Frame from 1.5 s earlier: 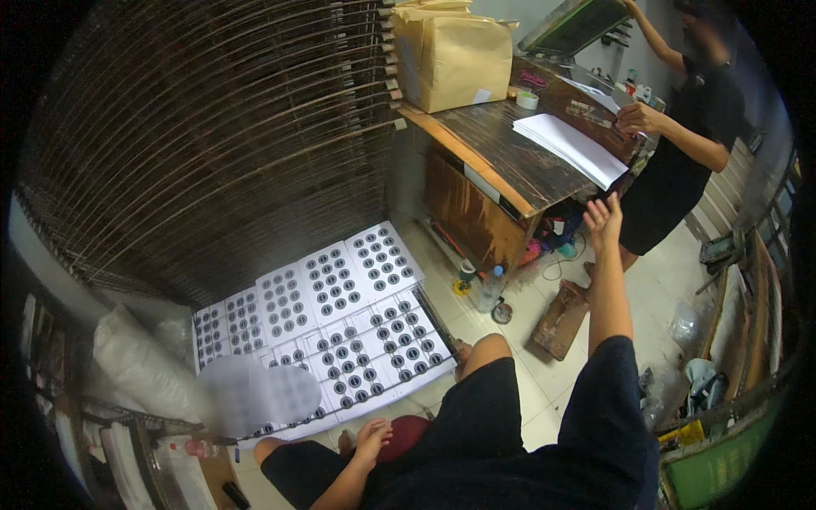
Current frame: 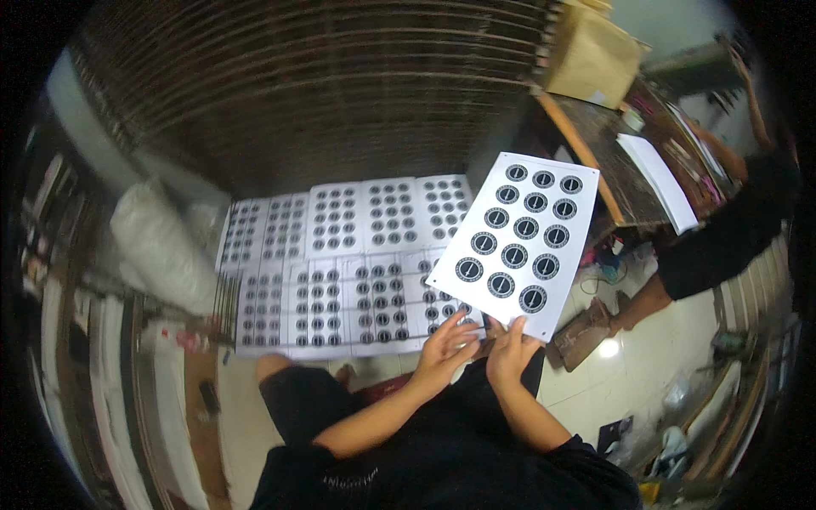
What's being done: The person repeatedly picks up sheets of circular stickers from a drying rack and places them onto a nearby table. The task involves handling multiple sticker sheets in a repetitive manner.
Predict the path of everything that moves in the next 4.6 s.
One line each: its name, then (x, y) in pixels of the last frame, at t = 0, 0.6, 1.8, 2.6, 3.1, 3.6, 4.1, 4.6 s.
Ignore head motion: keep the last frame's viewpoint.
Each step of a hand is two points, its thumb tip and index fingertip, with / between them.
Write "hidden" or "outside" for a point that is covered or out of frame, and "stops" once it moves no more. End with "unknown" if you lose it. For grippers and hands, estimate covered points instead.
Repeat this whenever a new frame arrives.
white sheet of round black stickers: (516, 240) (325, 237) (279, 228) stops
left hand: (471, 344)/(465, 319) (326, 299)/(315, 289) (281, 262)/(270, 261) (284, 263)/(275, 263) (285, 264)/(276, 263) (286, 268)/(278, 269) (294, 263)/(288, 260) (408, 365)/(412, 351)
right hand: (522, 317)/(537, 302) (515, 367)/(529, 342) (533, 351)/(541, 338) (532, 351)/(540, 338) (532, 351)/(540, 338) (533, 356)/(542, 342) (522, 357)/(531, 340) (519, 364)/(530, 348)

